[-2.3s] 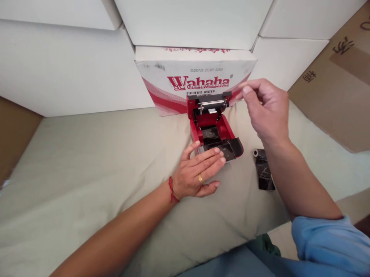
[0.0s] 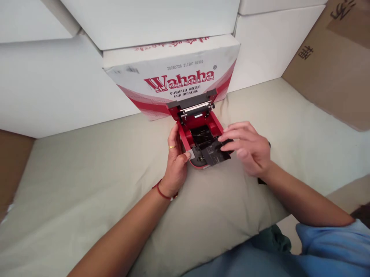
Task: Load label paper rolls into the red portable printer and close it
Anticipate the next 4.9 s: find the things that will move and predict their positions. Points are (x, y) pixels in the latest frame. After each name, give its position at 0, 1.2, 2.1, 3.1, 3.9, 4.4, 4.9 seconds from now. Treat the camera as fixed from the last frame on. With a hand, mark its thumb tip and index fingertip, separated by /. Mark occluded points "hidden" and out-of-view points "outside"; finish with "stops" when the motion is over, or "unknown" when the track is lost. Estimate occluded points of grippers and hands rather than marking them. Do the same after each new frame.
red portable printer with black lid: (199, 134) (202, 132) (202, 132) (202, 132) (205, 130) (204, 134) (203, 134)
black label roll with longer tail: (203, 139) (244, 173) (236, 184) stops
black label roll with shorter tail: (261, 161) (261, 161) hidden (198, 142) (208, 152) stops
left hand: (192, 153)/(177, 123) (192, 152)/(178, 124) (192, 150)/(179, 123) (190, 152)/(178, 127) (204, 165)/(214, 158) (203, 165)/(211, 157) (188, 156)/(184, 130)
right hand: (240, 151)/(220, 155) (241, 168)/(237, 163) unknown

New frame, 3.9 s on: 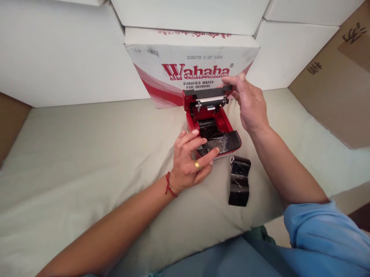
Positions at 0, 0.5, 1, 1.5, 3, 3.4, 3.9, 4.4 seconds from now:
black label roll with longer tail: (240, 173) (240, 173) (240, 173) (240, 173) (240, 173) (238, 175) (225, 137) (208, 130)
black label roll with shorter tail: (210, 132) (210, 132) (210, 132) (210, 132) (263, 148) (266, 151) stops
left hand: (207, 159)/(219, 152) (206, 158)/(217, 151) (196, 147)/(197, 121) (198, 145)/(181, 114) (198, 146)/(186, 113) stops
right hand: (239, 71)/(216, 81) (222, 143)/(222, 129) (220, 144)/(222, 129) (227, 151)/(220, 142) (267, 141)/(263, 136) (239, 167)/(232, 162) (227, 129)/(215, 120) (210, 123)/(201, 117)

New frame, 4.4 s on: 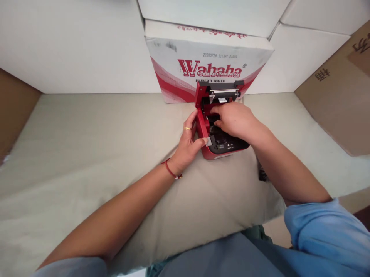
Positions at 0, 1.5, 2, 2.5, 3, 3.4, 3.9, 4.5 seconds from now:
black label roll with longer tail: (218, 127) (228, 142) (228, 142) (228, 142) (228, 142) (228, 142) (218, 126) (235, 180)
black label roll with shorter tail: (262, 173) (262, 173) (262, 173) (262, 173) (262, 173) (262, 173) (262, 173) (265, 157)
left hand: (208, 141)/(197, 110) (215, 153)/(227, 146) (201, 141)/(207, 118) (203, 140)/(205, 122) (207, 135)/(200, 110) (207, 142)/(198, 113) stops
right hand: (218, 121)/(209, 115) (248, 117)/(231, 120) (242, 134)/(231, 126) (243, 150)/(229, 140) (240, 155)/(225, 146) (231, 118)/(226, 128) (219, 123)/(217, 120) (256, 151)/(253, 146)

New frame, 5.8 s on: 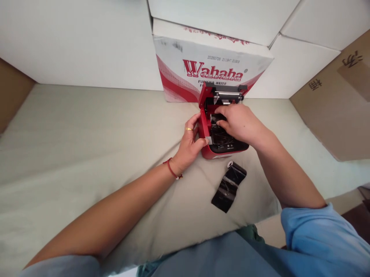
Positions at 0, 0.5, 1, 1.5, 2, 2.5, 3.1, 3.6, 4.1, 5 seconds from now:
black label roll with shorter tail: (220, 125) (219, 131) (230, 143) (230, 143) (230, 143) (230, 143) (230, 143) (230, 143) (222, 129) (254, 147)
left hand: (209, 139)/(201, 114) (207, 138)/(201, 116) (217, 159)/(232, 147) (216, 157)/(233, 147) (216, 158)/(229, 144) (204, 136)/(217, 117) (209, 140)/(196, 109) (209, 142)/(200, 114) (217, 155)/(217, 129) (217, 153)/(221, 139)
right hand: (220, 121)/(212, 117) (229, 148)/(219, 142) (256, 127)/(244, 113) (256, 105)/(235, 104) (231, 142)/(234, 127) (231, 143)/(234, 128) (236, 149)/(230, 145) (233, 124)/(226, 131) (225, 126)/(218, 122) (237, 178)/(228, 169)

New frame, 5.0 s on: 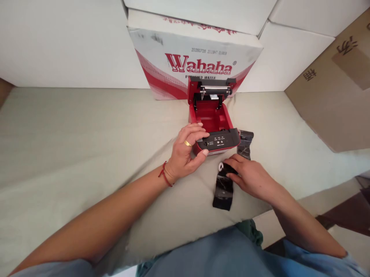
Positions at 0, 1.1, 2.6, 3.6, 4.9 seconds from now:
black label roll with longer tail: (225, 178) (207, 123) (215, 141) (215, 141) (237, 172)
left hand: (207, 150)/(210, 135) (208, 153)/(219, 139) (197, 146)/(206, 128) (199, 132)/(183, 103) (201, 133)/(191, 111)
right hand: (231, 175)/(223, 166) (208, 115)/(205, 119) (223, 137)/(218, 123) (227, 141)/(220, 131) (233, 164)/(229, 156)

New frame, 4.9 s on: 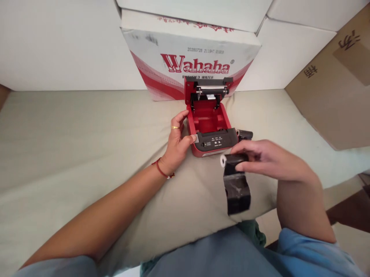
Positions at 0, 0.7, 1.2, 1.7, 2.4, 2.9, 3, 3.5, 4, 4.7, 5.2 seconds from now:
black label roll with longer tail: (235, 173) (227, 176) stops
black label roll with shorter tail: (245, 136) (246, 142) (213, 126) (208, 125) (215, 141) stops
left hand: (199, 134)/(188, 112) (197, 133)/(188, 112) (196, 136)/(189, 112) (196, 135)/(188, 113) (205, 154)/(216, 146) (204, 154)/(217, 150) (204, 155)/(216, 150) (202, 154)/(211, 143) (192, 136)/(199, 116) (193, 131)/(181, 100) (195, 136)/(181, 107)
right hand: (231, 165)/(227, 157) (252, 141)/(247, 132) (219, 122)/(206, 116) (207, 119)/(198, 114) (226, 146)/(218, 123) (238, 81)/(216, 79) (240, 98)/(218, 99) (222, 138)/(219, 121) (223, 139)/(218, 122) (228, 158)/(217, 153) (228, 144)/(218, 146)

